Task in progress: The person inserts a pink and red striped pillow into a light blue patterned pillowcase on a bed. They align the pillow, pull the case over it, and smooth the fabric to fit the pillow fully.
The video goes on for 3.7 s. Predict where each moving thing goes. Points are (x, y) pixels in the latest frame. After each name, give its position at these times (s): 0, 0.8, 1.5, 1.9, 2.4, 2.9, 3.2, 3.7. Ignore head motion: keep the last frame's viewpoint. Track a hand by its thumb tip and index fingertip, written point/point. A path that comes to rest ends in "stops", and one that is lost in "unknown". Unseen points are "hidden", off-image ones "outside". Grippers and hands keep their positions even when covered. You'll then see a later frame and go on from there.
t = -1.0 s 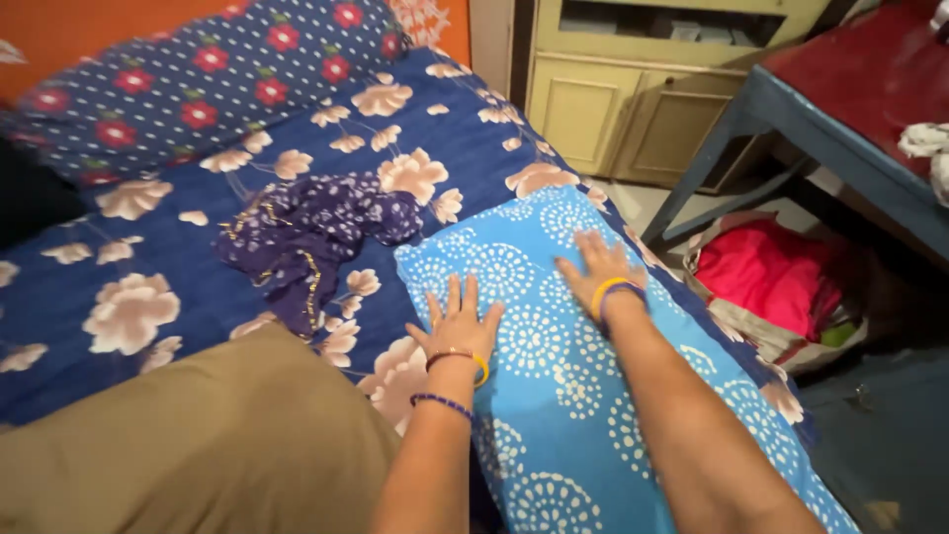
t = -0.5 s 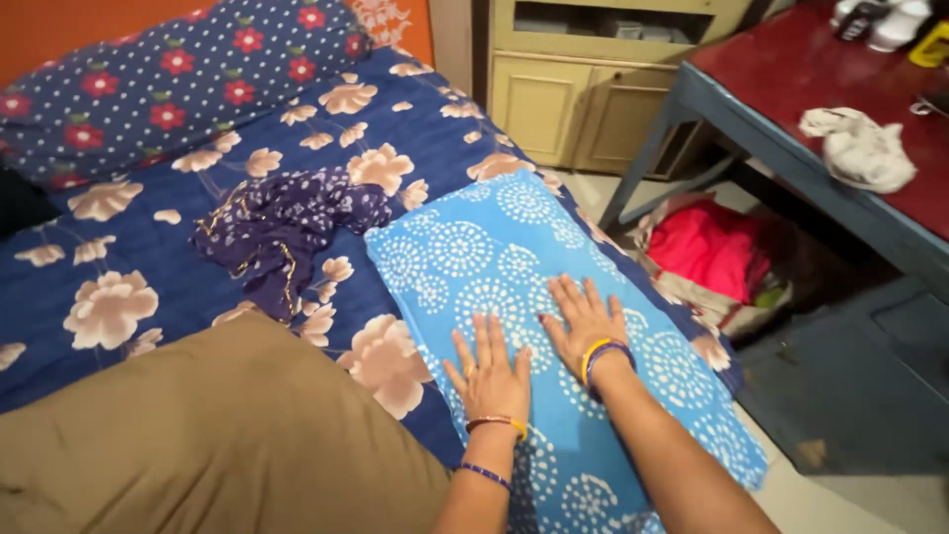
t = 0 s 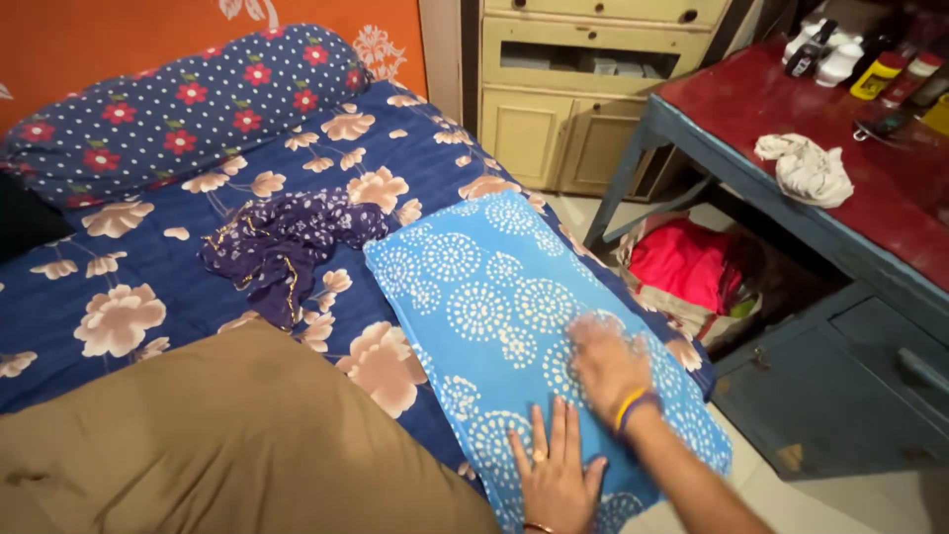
light blue patterned pillow: (534, 341) (535, 343) (532, 321) (541, 323) (546, 329) (545, 330) (547, 325) (549, 320)
left hand: (597, 451)/(552, 401) (623, 505)/(564, 399) (613, 444)/(529, 369) (609, 408)/(549, 359) (617, 454)/(530, 403) (611, 459)/(514, 395) (625, 461)/(517, 388) (619, 444)/(552, 346)
right hand: (578, 358)/(581, 325) (573, 381)/(588, 332) (649, 332)/(703, 324) (627, 339)/(634, 311) (594, 353)/(622, 325) (593, 353)/(617, 323) (594, 349)/(618, 320) (598, 343)/(620, 312)

